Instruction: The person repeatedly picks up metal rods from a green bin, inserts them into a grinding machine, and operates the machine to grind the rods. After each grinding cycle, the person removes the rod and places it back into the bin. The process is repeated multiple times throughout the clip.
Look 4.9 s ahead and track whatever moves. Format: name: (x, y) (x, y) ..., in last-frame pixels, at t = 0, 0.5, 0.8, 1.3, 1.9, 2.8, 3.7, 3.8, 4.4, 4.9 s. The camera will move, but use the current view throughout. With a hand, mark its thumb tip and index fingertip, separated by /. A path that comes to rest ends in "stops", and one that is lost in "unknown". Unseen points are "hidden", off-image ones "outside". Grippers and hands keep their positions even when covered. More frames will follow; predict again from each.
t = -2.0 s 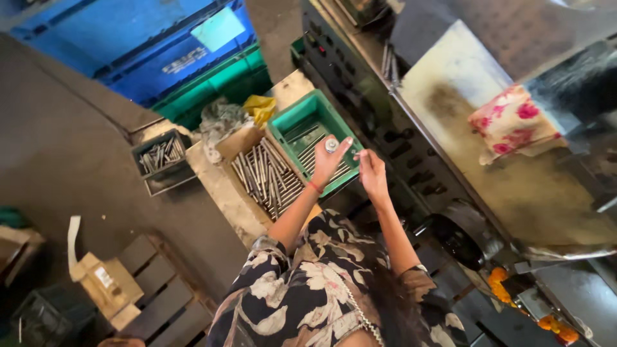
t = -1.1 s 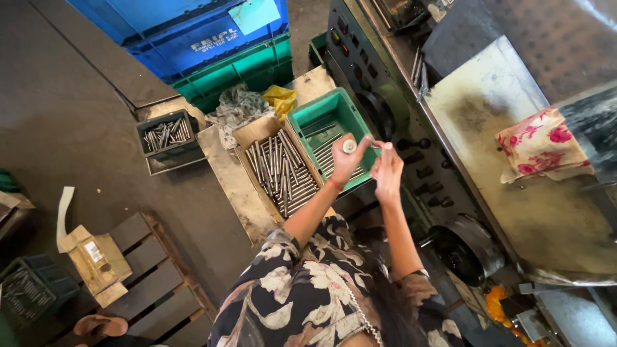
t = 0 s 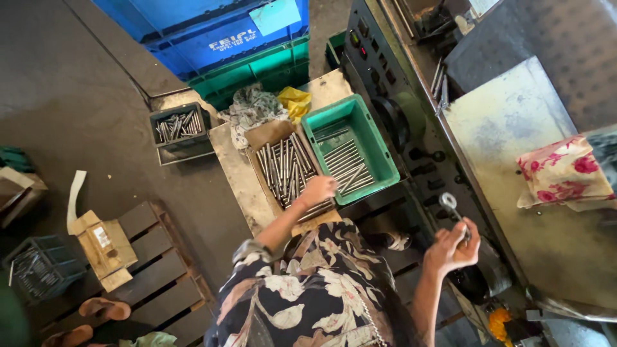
ring-shaped metal driving dog with screw: (450, 204) (434, 214) (430, 224) (425, 212) (427, 191) (421, 196) (442, 218) (445, 221) (423, 216) (386, 159)
steel rod: hidden hidden (294, 174) (347, 173) (395, 208) (383, 217) (402, 237) (406, 242) (400, 237) (358, 181)
left hand: (336, 193)/(334, 187) (311, 183)/(314, 181) (304, 186)/(304, 182) (327, 173)/(328, 169) (414, 196)/(426, 181) (433, 211)/(426, 207) (452, 226)/(449, 220) (455, 230)/(449, 224) (440, 221)/(432, 221) (398, 164)/(392, 158)
right hand: (462, 223)/(462, 220) (444, 229)/(444, 225) (439, 241)/(441, 237) (433, 228)/(435, 222) (437, 212)/(439, 205) (434, 216)/(439, 215) (446, 254)/(432, 255) (449, 259)/(436, 260) (438, 238)/(422, 251) (501, 257)/(494, 259)

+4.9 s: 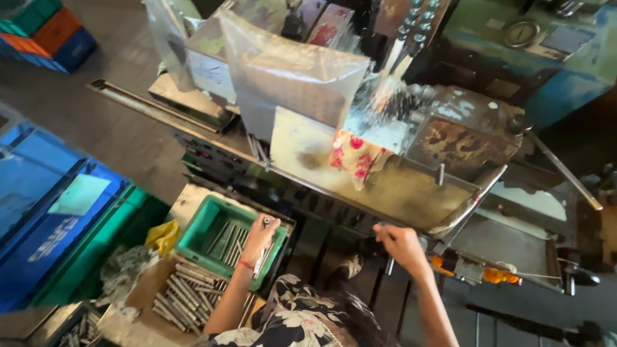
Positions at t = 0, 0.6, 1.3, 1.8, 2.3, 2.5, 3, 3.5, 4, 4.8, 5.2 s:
ring-shaped metal driving dog with screw: (267, 222) (393, 92) hidden hidden hidden (383, 83) (386, 70) (371, 79) (370, 76) stops
ring-shaped metal driving dog with screw: hidden hidden hidden hidden (364, 82) (367, 83) (375, 77) (359, 89) (356, 89) (358, 87) (379, 97)
steel rod: (260, 255) (389, 120) (389, 105) (387, 107) (391, 99) (391, 103) (401, 81) (388, 88) (386, 83) stops
steel rod: hidden hidden hidden hidden (380, 89) (381, 98) (390, 92) (377, 98) (373, 93) (375, 95) (377, 106)
long steel tailstock lever: (564, 171) (554, 158) (552, 157) (552, 157) (550, 157) (554, 154) (554, 153) (553, 155) (553, 152) (561, 156) (561, 156)
left hand: (278, 218)/(272, 217) (396, 94)/(391, 99) (385, 81)/(378, 82) (381, 82)/(377, 81) (384, 81)/(377, 76) (390, 81)/(382, 80) (400, 80)/(386, 73) (387, 82)/(370, 80) (380, 79)/(362, 78) (377, 72)/(365, 76) (394, 103)/(385, 113)
right hand: (381, 229)/(381, 233) (585, 180)/(593, 191) (591, 194)/(582, 208) (592, 196)/(582, 210) (586, 203)/(576, 215) (595, 195)/(587, 209) (599, 197)/(591, 208) (602, 198)/(587, 211) (592, 196)/(584, 209) (602, 230)/(581, 234) (461, 270)/(449, 273)

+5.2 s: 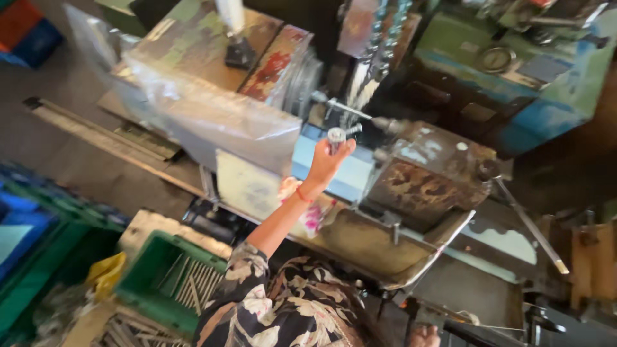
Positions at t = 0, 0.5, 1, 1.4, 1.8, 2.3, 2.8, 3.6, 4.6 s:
ring-shaped metal driving dog with screw: (337, 135) (229, 225) (194, 252) (181, 266) (200, 270) (196, 289) (193, 259) (268, 288) (245, 289)
steel rod: (335, 145) (228, 227) (192, 255) (179, 269) (199, 270) (189, 296) (197, 264) hidden hidden
steel rod: hidden hidden hidden hidden hidden hidden hidden (175, 328) (200, 293)
left hand: (354, 143)/(344, 152) (242, 222)/(229, 229) (207, 249)/(200, 253) (194, 261)/(184, 266) (212, 255)/(210, 271) (205, 279)/(188, 295) (207, 262)/(203, 262) (169, 320)/(167, 312) (207, 291)/(204, 295)
right hand: (427, 308)/(415, 310) (410, 307)/(400, 308) (422, 304)/(414, 302) (377, 286)/(373, 281) (231, 269)/(228, 279) (221, 265)/(216, 271) (201, 265)/(202, 261) (281, 297)/(285, 289) (261, 296)/(262, 287)

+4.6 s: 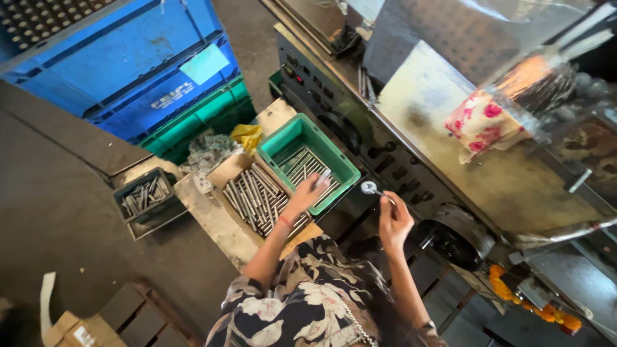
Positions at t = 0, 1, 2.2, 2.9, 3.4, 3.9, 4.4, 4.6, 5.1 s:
ring-shaped metal driving dog with screw: (371, 189) (382, 197) (408, 191) (396, 199) (313, 192) (408, 147) (538, 84) hidden hidden
steel rod: (321, 180) (372, 199) (378, 218) (372, 226) (314, 216) (390, 180) (525, 113) (521, 101) (516, 103)
left hand: (328, 182)/(323, 184) (389, 208)/(386, 193) (418, 198)/(413, 195) (408, 205)/(403, 203) (315, 178)/(310, 189) (411, 147)/(405, 149) (557, 77)/(543, 80) (550, 59)/(523, 57) (540, 60)/(529, 64)
right hand: (385, 199)/(387, 193) (402, 198)/(392, 208) (416, 220)/(405, 225) (404, 229)/(398, 240) (403, 240)/(401, 249) (516, 204)/(513, 210) outside outside outside

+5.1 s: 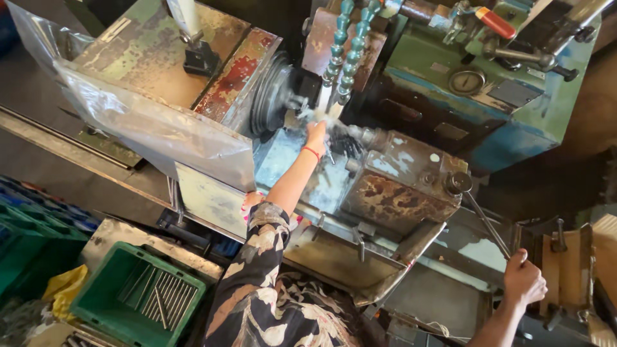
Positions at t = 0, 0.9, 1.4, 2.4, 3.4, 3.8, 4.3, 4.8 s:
ring-shaped metal driving dog with screw: hidden hidden (307, 114) (306, 118) (292, 116) (294, 118) (295, 115) (305, 104)
steel rod: hidden hidden (324, 127) (323, 130) (312, 125) (313, 123) (316, 121) (320, 111)
steel rod: (329, 151) (325, 147) (327, 143) (330, 128) (322, 128) (324, 120) (326, 120) (329, 120)
long steel tailstock lever: (488, 225) (489, 225) (486, 226) (490, 224) (491, 224) (485, 227) (489, 226) (495, 238)
left hand: (328, 112)/(324, 115) (326, 112)/(327, 111) (325, 113)/(319, 107) (329, 114)/(316, 111) (305, 102)/(306, 100) (306, 102)/(310, 99) (305, 101)/(307, 99) (323, 97)/(314, 98)
right hand: (525, 241)/(519, 261) (526, 250)/(520, 262) (524, 251)/(518, 266) (534, 252)/(529, 261) (536, 252)/(532, 261) (525, 252)/(518, 273) (522, 252)/(523, 261) (414, 317)/(404, 320)

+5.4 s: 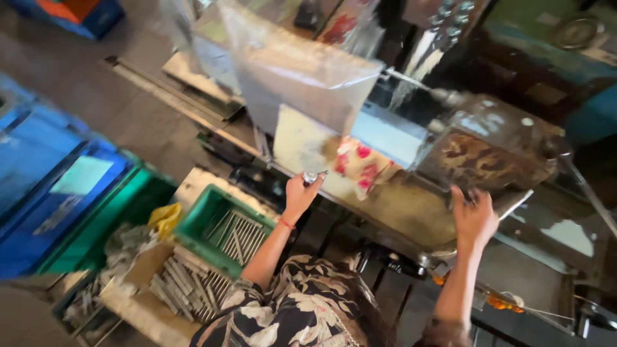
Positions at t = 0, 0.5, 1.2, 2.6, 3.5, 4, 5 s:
ring-shaped metal driving dog with screw: (310, 177) (267, 207) (259, 223) (234, 215) (256, 229) (235, 234) (330, 231)
steel rod: (308, 179) (276, 215) (282, 220) (248, 220) (253, 231) (232, 236) (225, 222)
micrometer gauge: (469, 191) (379, 193) (296, 233) (431, 197) hidden hidden hidden
left hand: (322, 176)/(314, 183) (259, 196)/(260, 188) (252, 204)/(252, 205) (244, 201)/(248, 209) (266, 218)/(261, 235) (243, 218)/(237, 234) (229, 233)/(230, 235)
right hand: (460, 192)/(471, 198) (375, 199)/(375, 200) (295, 229)/(299, 228) (426, 186)/(431, 191) (288, 221)/(283, 231) (256, 227)/(254, 225) (341, 237)/(343, 236)

